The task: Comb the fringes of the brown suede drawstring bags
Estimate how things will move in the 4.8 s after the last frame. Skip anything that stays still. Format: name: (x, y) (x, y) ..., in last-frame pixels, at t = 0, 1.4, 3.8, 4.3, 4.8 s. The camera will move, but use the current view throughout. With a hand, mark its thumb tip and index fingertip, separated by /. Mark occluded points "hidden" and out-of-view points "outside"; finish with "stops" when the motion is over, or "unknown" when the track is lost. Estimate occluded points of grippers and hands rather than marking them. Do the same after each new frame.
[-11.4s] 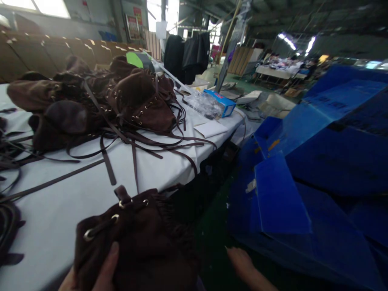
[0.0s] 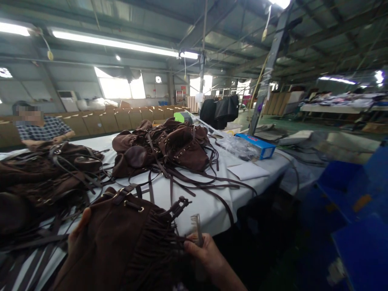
brown suede fringed drawstring bag: (120, 247) (150, 220) hidden (153, 192) (185, 224)
small pale comb: (198, 230) (223, 240) hidden hidden (217, 211)
left hand: (92, 203)/(109, 198) (126, 185)/(121, 178) unknown
right hand: (183, 241)/(188, 249) (221, 252)/(217, 230) unknown

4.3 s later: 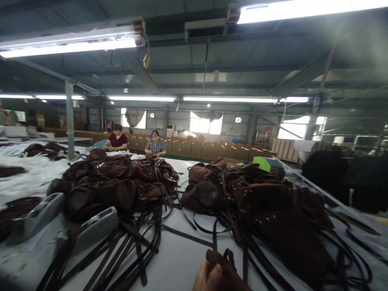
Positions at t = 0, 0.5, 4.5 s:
brown suede fringed drawstring bag: (229, 275) outside hidden
small pale comb: hidden outside (277, 273)
left hand: (216, 263)/(222, 267) outside (173, 258)/(173, 253)

